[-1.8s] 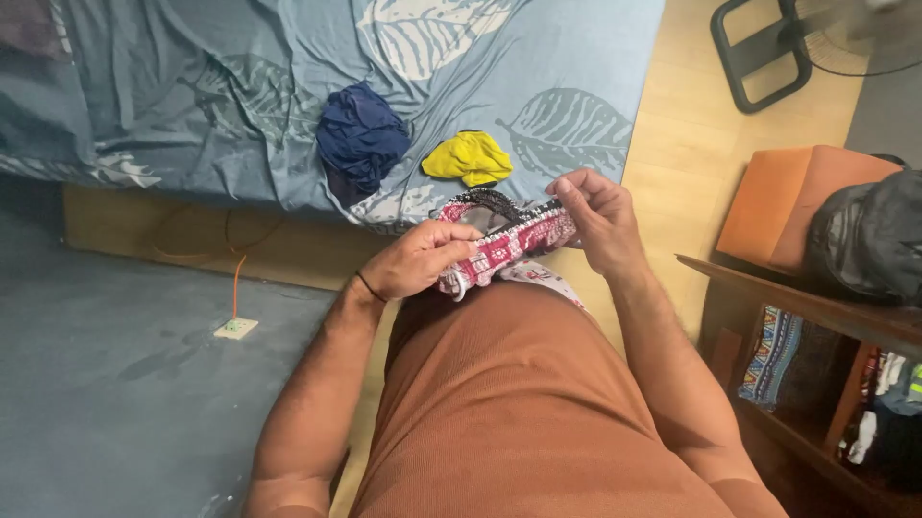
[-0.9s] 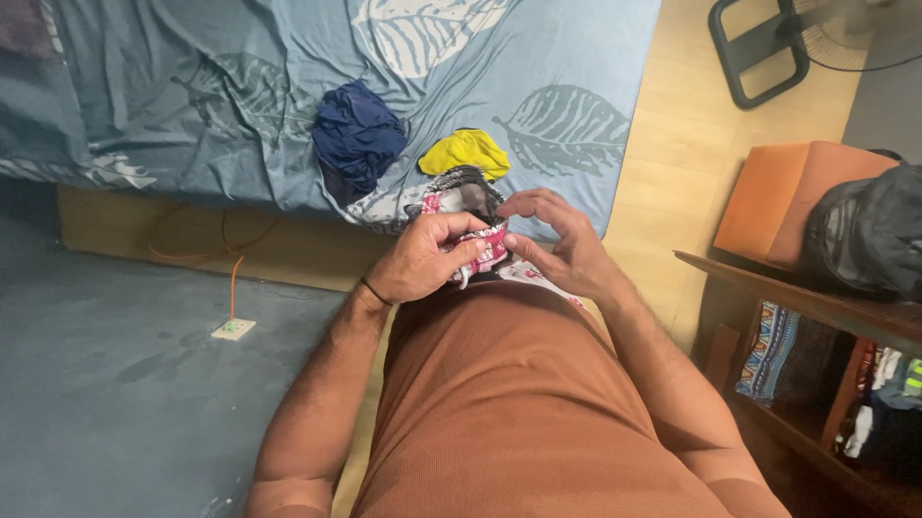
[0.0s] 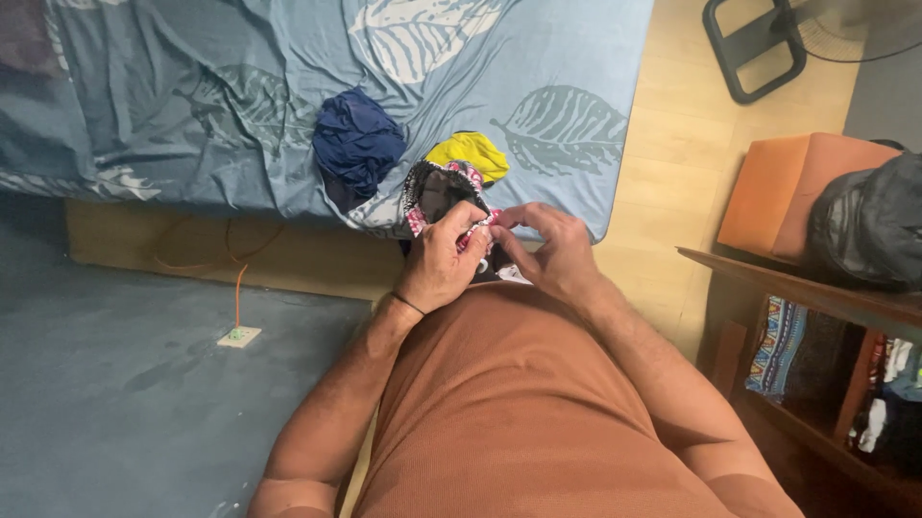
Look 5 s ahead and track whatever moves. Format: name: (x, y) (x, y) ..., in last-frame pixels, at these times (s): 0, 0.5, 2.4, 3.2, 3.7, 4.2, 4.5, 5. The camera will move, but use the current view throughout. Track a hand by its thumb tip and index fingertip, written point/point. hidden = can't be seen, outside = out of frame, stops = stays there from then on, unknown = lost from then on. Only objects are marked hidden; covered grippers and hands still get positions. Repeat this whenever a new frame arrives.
red, white and black patterned drawstring shorts: (449, 206) (462, 203) (424, 212) (482, 240) (461, 218) (461, 232) (470, 246) (485, 223)
left hand: (482, 231)/(486, 221) (483, 224)/(492, 214) (457, 257)/(459, 240) (476, 250)/(481, 251) (449, 245)/(452, 249) (480, 255)/(473, 252) (421, 262)/(408, 262) (496, 250)/(468, 267)
right hand: (494, 228)/(499, 227) (499, 217)/(503, 216) (789, 183)/(773, 160) (520, 220)/(518, 225) (624, 150)/(604, 166) (485, 269)/(498, 244) (548, 221)/(567, 243) (521, 219)/(517, 188)

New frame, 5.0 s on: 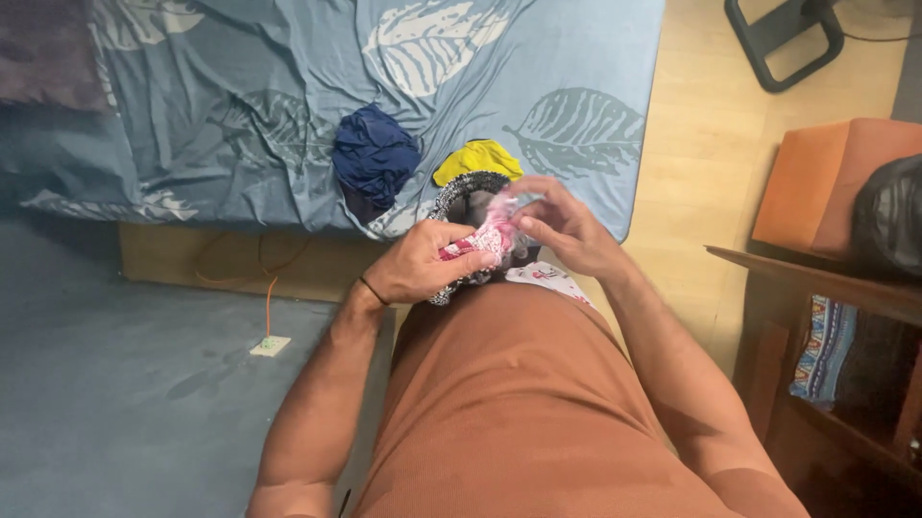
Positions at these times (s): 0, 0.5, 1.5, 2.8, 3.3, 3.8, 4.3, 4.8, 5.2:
red, white and black patterned drawstring shorts: (483, 230) (464, 229) (472, 252) (457, 229) (477, 219) (466, 237) (443, 213) (473, 229) (480, 231)
left hand: (492, 256)/(465, 274) (501, 278)/(459, 287) (498, 285)/(456, 291) (469, 245)/(475, 250) (499, 247)/(481, 258) (493, 239)/(487, 254) (479, 241)/(479, 248) (484, 262)/(488, 241) (445, 257)/(439, 261)
right hand: (520, 224)/(516, 194) (484, 242)/(468, 235) (478, 251)/(470, 249) (478, 259)/(474, 207) (489, 237)/(483, 228) (491, 237)/(492, 236) (527, 195)/(534, 205) (493, 245)/(502, 245) (559, 192)/(560, 207)

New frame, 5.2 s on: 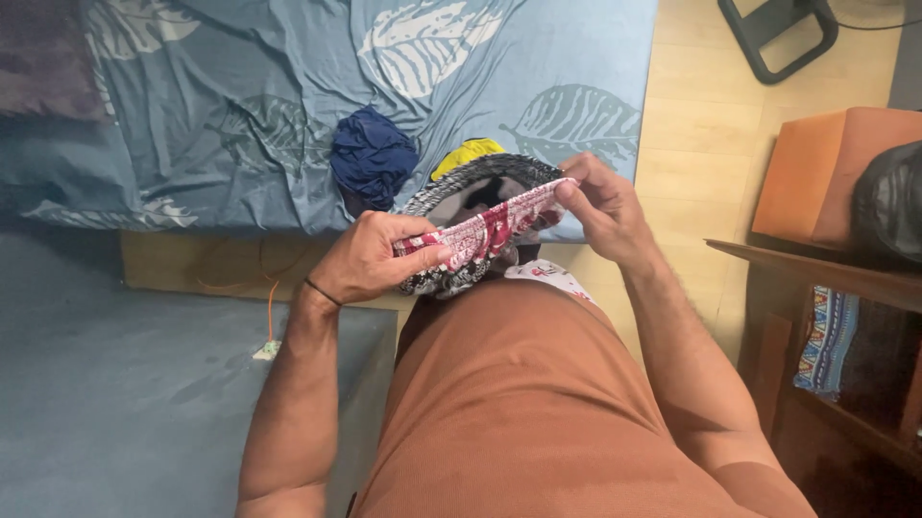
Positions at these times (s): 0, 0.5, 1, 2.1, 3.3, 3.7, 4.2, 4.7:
red, white and black patterned drawstring shorts: (478, 227) (470, 219) (488, 209) (463, 237) (446, 232) (464, 241) (459, 232) (496, 221)
left hand: (444, 254)/(438, 258) (446, 235)/(434, 253) (474, 231)/(461, 242) (383, 237)/(358, 274) (401, 269)/(367, 290) (465, 267)/(417, 286) (446, 224)/(441, 251) (470, 261)/(484, 219)
right hand: (555, 187)/(557, 201) (533, 214)/(530, 212) (581, 173)/(574, 170) (585, 216)/(583, 200) (589, 198)/(584, 187) (501, 211)/(484, 212) (480, 230)/(488, 224) (543, 164)/(534, 161)

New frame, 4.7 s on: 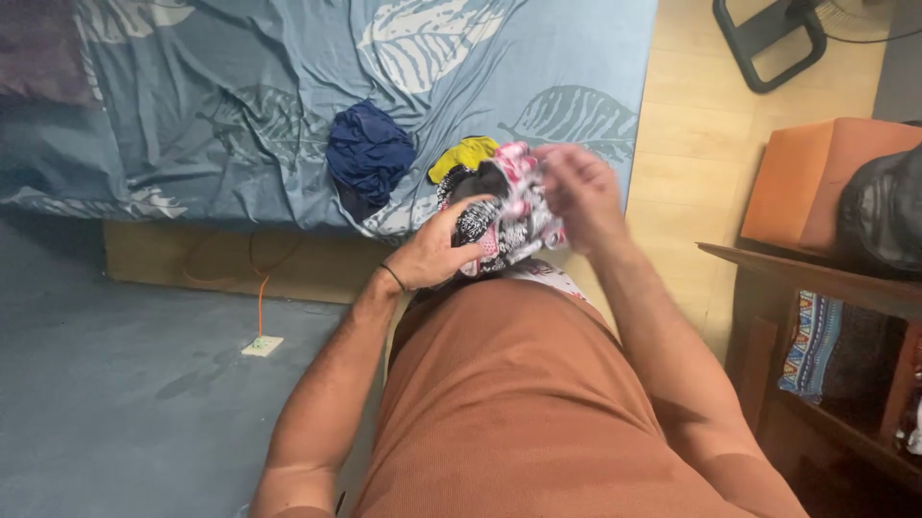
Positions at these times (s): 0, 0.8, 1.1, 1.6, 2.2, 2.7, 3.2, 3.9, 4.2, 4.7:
red, white and black patterned drawstring shorts: (501, 213) (421, 197) (476, 198) (470, 251) (464, 207) (349, 256) (404, 208) (427, 232) (418, 253) (417, 234)
left hand: (473, 253)/(488, 211) (464, 233)/(427, 252) (479, 238)/(460, 256) (461, 271)/(462, 264) (410, 261)/(388, 271) (314, 247)/(281, 265) (405, 308)/(378, 309) (456, 284)/(435, 292) (398, 285)/(377, 297) (365, 227)/(359, 242)
right hand: (551, 156)/(541, 153) (592, 190)/(584, 159) (493, 239)/(485, 227) (528, 221)/(540, 222) (658, 170)/(660, 182) (809, 188)/(798, 192) (497, 154)/(495, 168) (441, 207)/(441, 217) (484, 202)/(478, 211) (479, 263)/(467, 252)

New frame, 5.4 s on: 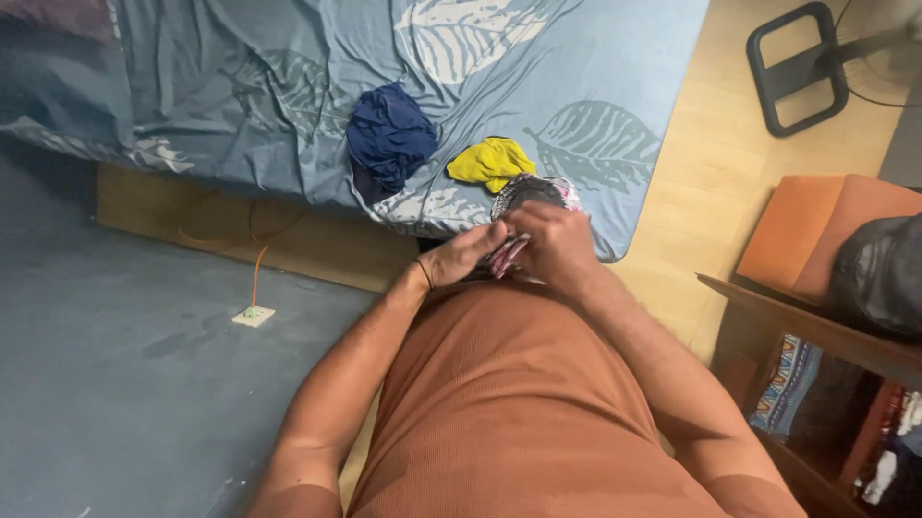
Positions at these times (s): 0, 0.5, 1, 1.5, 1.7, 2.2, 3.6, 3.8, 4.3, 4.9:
red, white and black patterned drawstring shorts: (526, 223) (462, 226) (397, 210) (379, 214) (374, 222) (400, 200) (525, 125) (517, 112) (513, 124) (535, 163)
left hand: (508, 227)/(522, 245) (467, 208)/(452, 204) (436, 210)/(440, 197) (388, 226)/(390, 217) (385, 223)/(386, 212) (394, 176)/(397, 171) (498, 126)/(511, 111) (514, 128)/(526, 96) (504, 162)/(518, 159) (508, 171)/(509, 172)
right hand: (503, 249)/(504, 228) (615, 194)/(626, 200) (445, 253)/(453, 218) (417, 227)/(437, 192) (410, 242)/(424, 242) (625, 159)/(612, 174) (577, 155)/(572, 157) (585, 145)/(575, 133) (586, 128)/(572, 142) (638, 100)/(620, 117)

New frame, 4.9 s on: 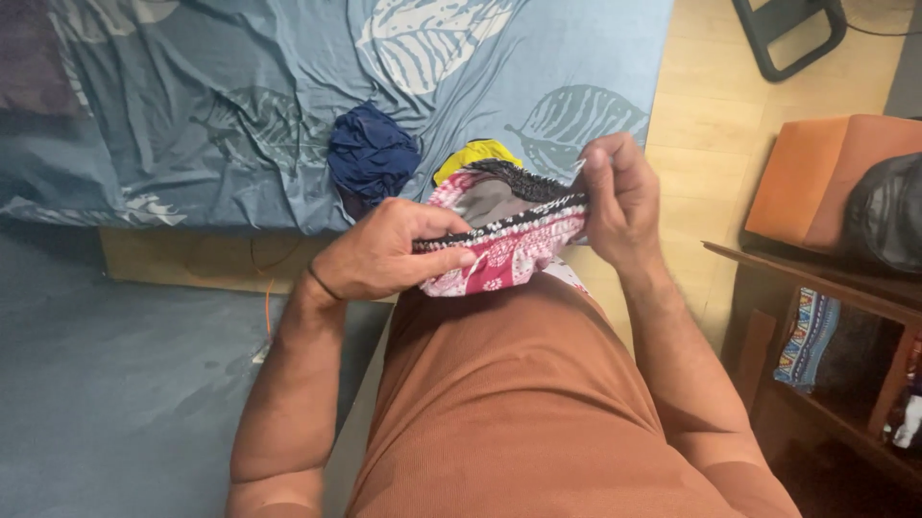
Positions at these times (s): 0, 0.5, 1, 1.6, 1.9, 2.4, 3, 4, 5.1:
red, white and black patterned drawstring shorts: (500, 233) (489, 221) (492, 226) (491, 223) (527, 217) (523, 213) (512, 224) (443, 212) (459, 206)
left hand: (472, 256)/(474, 253) (403, 269)/(408, 262) (305, 230)/(342, 263) (454, 275)/(457, 215) (485, 264)/(489, 256) (487, 260)/(468, 279) (463, 270)/(484, 271) (454, 205)/(468, 226) (479, 229)/(485, 223)
right hand: (596, 151)/(582, 165) (678, 126)/(658, 142) (748, 116)/(728, 136) (611, 144)/(595, 164) (662, 130)/(644, 145) (665, 114)/(642, 131) (640, 135)/(625, 149) (503, 238)/(493, 219) (504, 230)/(504, 231)

